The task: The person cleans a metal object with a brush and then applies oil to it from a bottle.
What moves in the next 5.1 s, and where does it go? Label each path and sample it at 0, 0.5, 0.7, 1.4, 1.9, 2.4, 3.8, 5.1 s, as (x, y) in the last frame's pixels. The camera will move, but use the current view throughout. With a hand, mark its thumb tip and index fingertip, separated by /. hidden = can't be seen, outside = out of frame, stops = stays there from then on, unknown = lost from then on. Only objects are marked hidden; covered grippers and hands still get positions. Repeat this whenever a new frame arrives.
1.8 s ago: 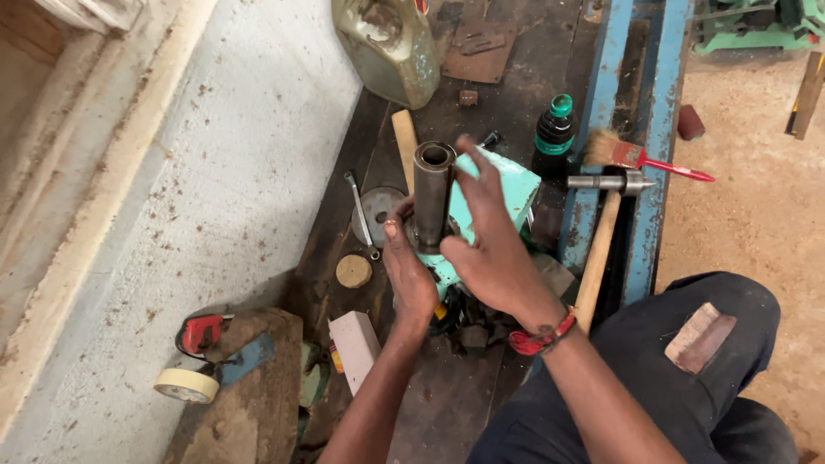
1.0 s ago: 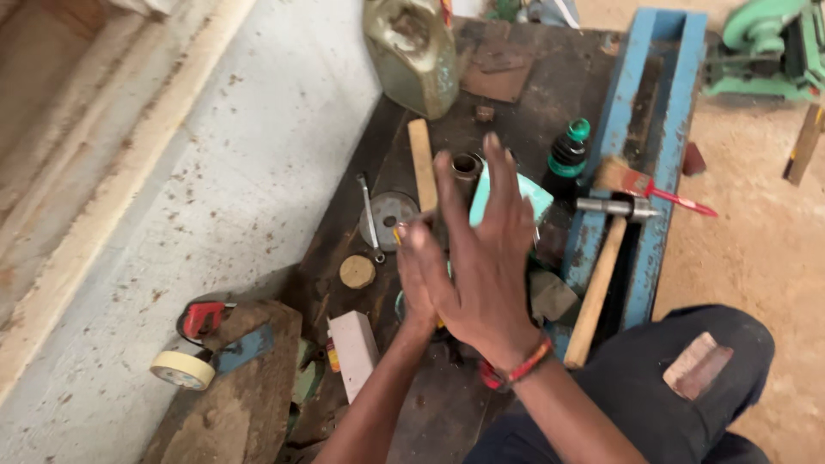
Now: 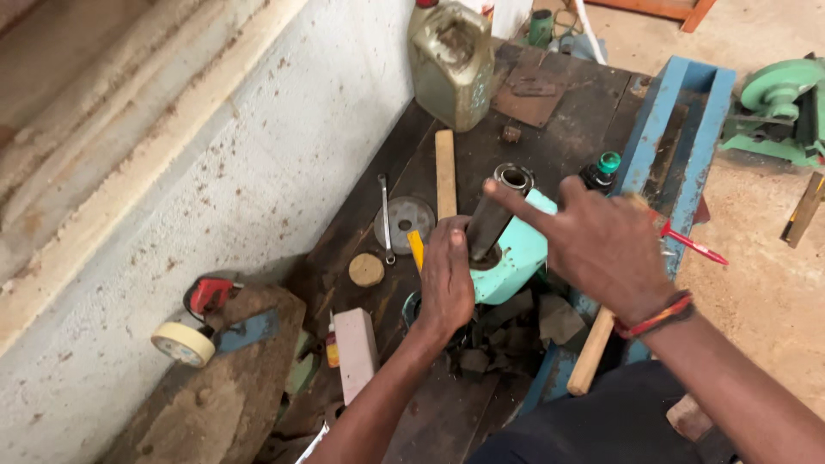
left hand: (446, 229)/(472, 223) (435, 226)/(470, 213) (435, 226)/(454, 199) (427, 221)/(451, 194) (432, 223)/(459, 197) (434, 220)/(470, 206) (436, 225)/(467, 205) (432, 214)/(472, 196)
right hand: (552, 239)/(501, 212) (537, 280)/(492, 241) (522, 268)/(494, 220) (493, 321)/(477, 247) (558, 220)/(500, 218) (588, 224)/(545, 174) (516, 198)/(511, 162) (460, 227)/(474, 193)

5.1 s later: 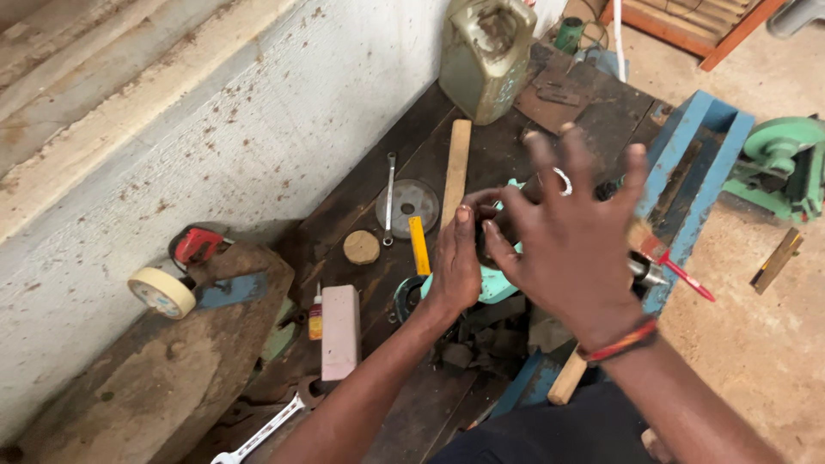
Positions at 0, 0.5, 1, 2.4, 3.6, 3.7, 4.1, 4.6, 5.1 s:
hollow steel spindle shaft: (518, 217) (496, 235) (522, 220) (511, 219) (496, 218) (502, 217) (507, 220) (521, 220) (514, 217)
left hand: (459, 210)/(498, 198) (437, 218)/(478, 201) (439, 209)/(478, 201) (440, 209)/(472, 203) (434, 208)/(467, 201) (434, 208)/(469, 202) (434, 209)/(467, 201) (445, 211)/(474, 200) (444, 207)/(471, 199)
right hand: (491, 228)/(510, 196) (513, 205)/(560, 195) (596, 245)/(526, 216) (578, 243)/(536, 211) (518, 288)/(522, 239) (498, 271)/(511, 207) (508, 245)/(504, 195) (505, 219)/(532, 176) (511, 230)/(519, 206)

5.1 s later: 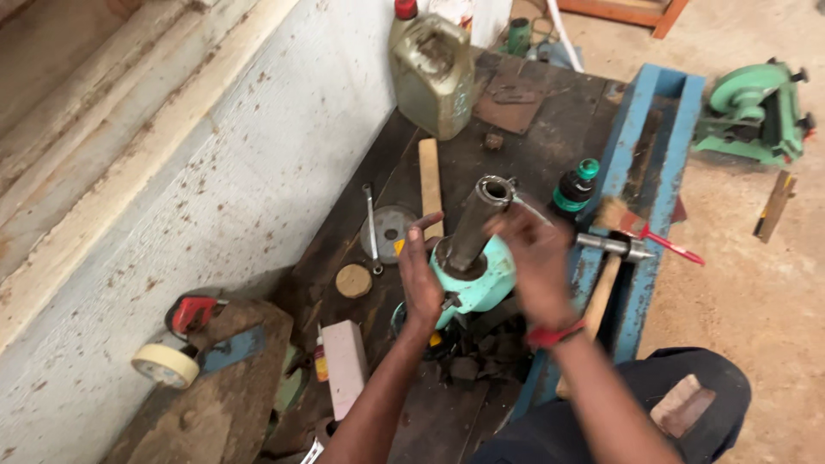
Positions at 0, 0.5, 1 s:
right hand: (476, 239)/(480, 215) (467, 257)/(473, 233) (456, 227)/(469, 206)

